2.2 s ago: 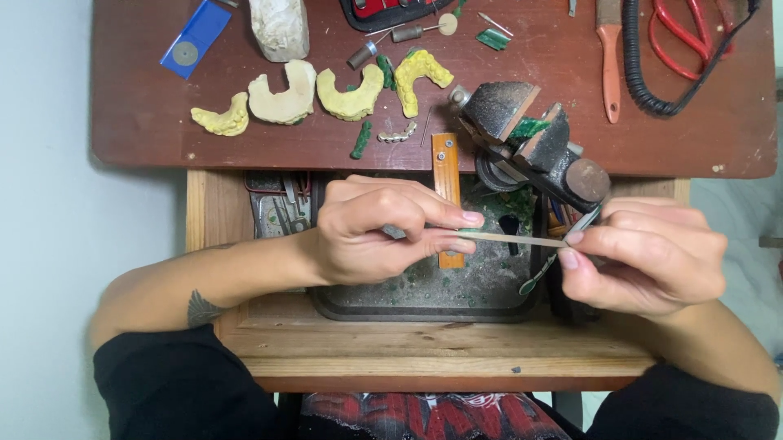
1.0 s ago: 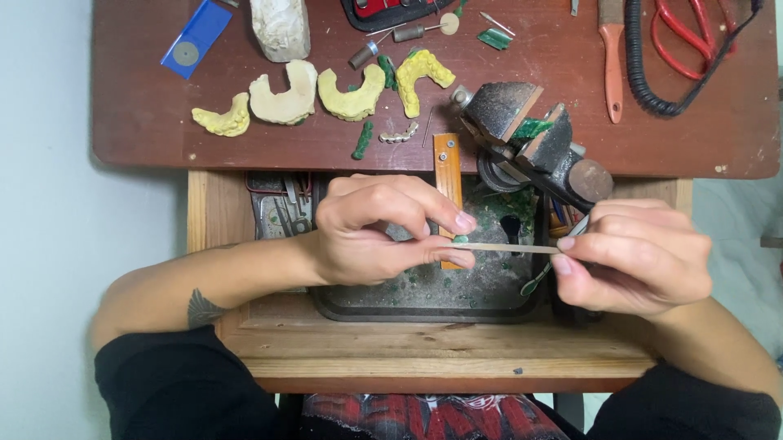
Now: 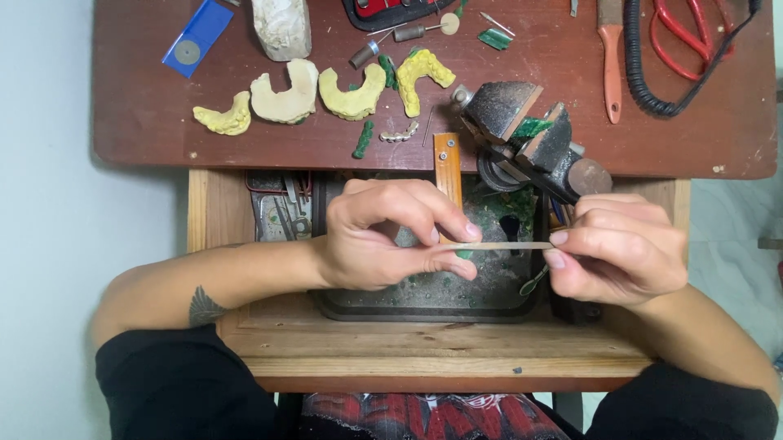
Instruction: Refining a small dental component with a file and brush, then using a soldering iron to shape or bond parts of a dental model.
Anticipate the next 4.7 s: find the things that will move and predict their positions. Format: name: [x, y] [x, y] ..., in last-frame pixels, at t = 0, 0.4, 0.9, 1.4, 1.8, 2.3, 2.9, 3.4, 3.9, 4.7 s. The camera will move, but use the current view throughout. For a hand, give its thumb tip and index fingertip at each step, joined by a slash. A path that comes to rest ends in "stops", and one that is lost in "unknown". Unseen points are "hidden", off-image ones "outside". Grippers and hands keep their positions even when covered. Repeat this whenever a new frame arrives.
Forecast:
thin metal needle file: [529, 246] [568, 230] [552, 237] [566, 229] [552, 240] [538, 239] [548, 236] [550, 240] [546, 244] [560, 232]
small green wax tooth piece: [464, 253] [461, 238] [461, 228] [460, 223] [459, 231] [459, 231] hidden hidden hidden [461, 229]
left hand: [466, 280]/[433, 244] [468, 266]/[450, 243] [465, 247]/[451, 233] [461, 244]/[451, 222] [461, 249]/[441, 232] [467, 250]/[444, 227] [472, 239]/[454, 228] [474, 234]/[458, 226] [476, 230]/[457, 222] [475, 243]/[448, 227]
right hand: [549, 251]/[564, 238] [597, 229]/[608, 221] [580, 236]/[594, 228] [592, 228]/[604, 222] [579, 239]/[593, 233] [562, 234]/[575, 228] [570, 232]/[582, 231] [566, 237]/[585, 242] [556, 252]/[572, 251] [585, 228]/[604, 225]

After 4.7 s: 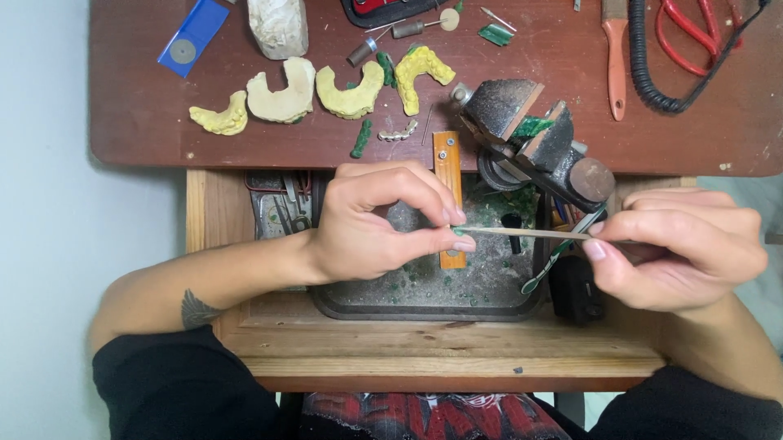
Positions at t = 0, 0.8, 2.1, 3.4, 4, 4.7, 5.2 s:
thin metal needle file: [560, 233] [534, 243] [543, 243] [563, 244] [546, 246] [684, 148] [586, 95]
left hand: [472, 246]/[445, 229] [475, 257]/[448, 237] [463, 259]/[436, 229] [459, 250]/[442, 231] [466, 261]/[447, 227] [474, 246]/[483, 229] [468, 256]/[464, 260]
right hand: [586, 230]/[605, 226] [554, 240]/[570, 237] [564, 245]/[584, 237] [588, 241]/[600, 232] [566, 249]/[582, 240] [704, 169]/[718, 152] [596, 99]/[604, 102]

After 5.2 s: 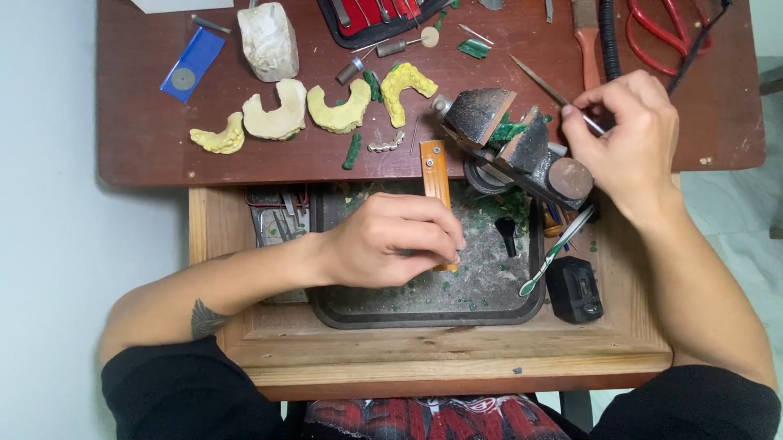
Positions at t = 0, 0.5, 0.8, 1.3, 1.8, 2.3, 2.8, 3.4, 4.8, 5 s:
thin metal needle file: [560, 100] [541, 112] stops
black dusting brush: [507, 235] [507, 235] [507, 235] [507, 235] [507, 235] [507, 232] [509, 231] hidden [498, 252] [492, 248]
left hand: [455, 257]/[450, 261] [459, 235]/[467, 219] [461, 243]/[467, 223] [454, 222]/[456, 218] [457, 229]/[457, 223] [465, 244]/[468, 225] [463, 237]/[467, 224] [463, 246]/[460, 234] [462, 242]/[473, 202] [464, 248]/[474, 208]
right hand: [574, 104]/[582, 106] [612, 93]/[615, 104] [638, 115]/[655, 108] [618, 89]/[626, 74] [591, 258]/[601, 260] [511, 247]/[523, 246] [512, 241]/[523, 235] [557, 234]/[546, 222] [502, 282]/[500, 263] [490, 280]/[489, 266]

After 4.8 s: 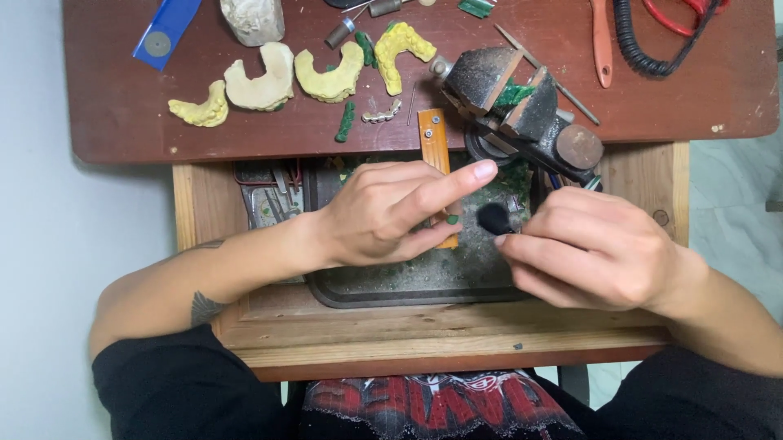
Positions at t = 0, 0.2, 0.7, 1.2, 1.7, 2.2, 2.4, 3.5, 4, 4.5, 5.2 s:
black dusting brush: [504, 225] [496, 221] [503, 216] [440, 243] [467, 248] [466, 223] [480, 212] [461, 236] [452, 254] [485, 224] [483, 220]
left hand: [463, 216]/[476, 171] [465, 223]/[478, 179] [464, 224]/[470, 133] [447, 182]/[442, 127] [454, 194]/[450, 145] [457, 196]/[454, 187] [458, 198]/[455, 191] [462, 199]/[461, 197] [459, 197]/[457, 195] [456, 202]/[462, 192] [457, 210]/[456, 189]
right hand: [507, 257]/[504, 237] [494, 255]/[492, 241] [511, 246]/[509, 231] [464, 267]/[449, 252] [490, 269]/[475, 255] [493, 249]/[481, 233] [513, 248]/[491, 228] [480, 264]/[472, 247] [480, 286]/[463, 267] [503, 256]/[503, 247] [486, 251]/[505, 240]

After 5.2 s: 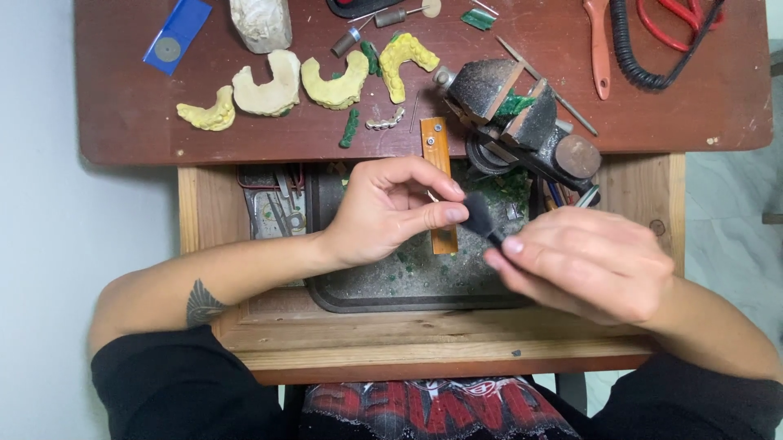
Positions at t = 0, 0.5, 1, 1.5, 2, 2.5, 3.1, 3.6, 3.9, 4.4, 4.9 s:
small green wax tooth piece: hidden hidden [472, 222] hidden hidden hidden [461, 210] [466, 213] [468, 218] [462, 202] [459, 196]
black dusting brush: [487, 226] [492, 221] [515, 237] [485, 246] [474, 252] [494, 237] [500, 208] [519, 230] [521, 221] [519, 219] [518, 212]
left hand: [459, 216]/[458, 197] [463, 227]/[459, 208] [460, 219]/[462, 199] [464, 224]/[455, 199] [463, 223]/[454, 203] [464, 219]/[454, 199] [457, 198]/[453, 181] [456, 208]/[455, 183] [455, 218]/[457, 187] [451, 203]/[462, 190] [457, 210]/[463, 193]
right hand: [487, 257]/[506, 247] [486, 253]/[509, 242] [513, 264]/[549, 258] [476, 271]/[508, 263] [473, 271]/[496, 266] [486, 260]/[521, 260] [499, 236]/[527, 224] [523, 245]/[549, 237] [525, 236]/[552, 230] [521, 242]/[550, 236] [519, 237]/[547, 234]

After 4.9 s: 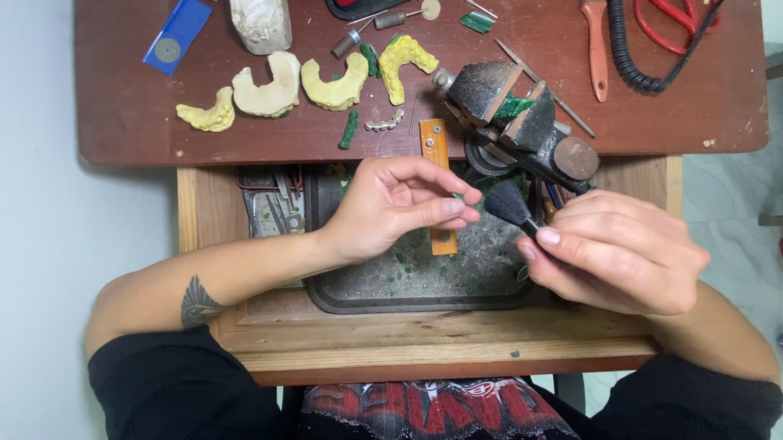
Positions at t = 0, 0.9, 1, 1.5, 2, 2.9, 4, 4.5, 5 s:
small green wax tooth piece: [459, 198] [459, 209] [459, 210] [460, 217] [451, 235] hidden [529, 229] [518, 234] [508, 238]
black dusting brush: [517, 214] [590, 138] [611, 67] [557, 68] stops
bright yellow V-shaped dental model: [400, 56] [400, 56] [400, 56] [400, 56] [400, 56] [400, 56] [485, 187] [494, 218] [492, 224]
left hand: [457, 212]/[462, 194] [461, 228]/[466, 211] [465, 244]/[464, 221] [460, 231]/[456, 171] [470, 254]/[451, 206] [385, 84]/[367, 46] [472, 212]/[475, 182] [479, 247]/[481, 226] [458, 254]/[471, 243]
right hand: [518, 238]/[546, 236] [609, 149]/[621, 146] [633, 84]/[641, 73] [575, 73]/[582, 66] [478, 257]/[498, 231] [506, 235]/[512, 222] [521, 230]/[539, 212] [525, 237]/[523, 231] [524, 252]/[519, 239]

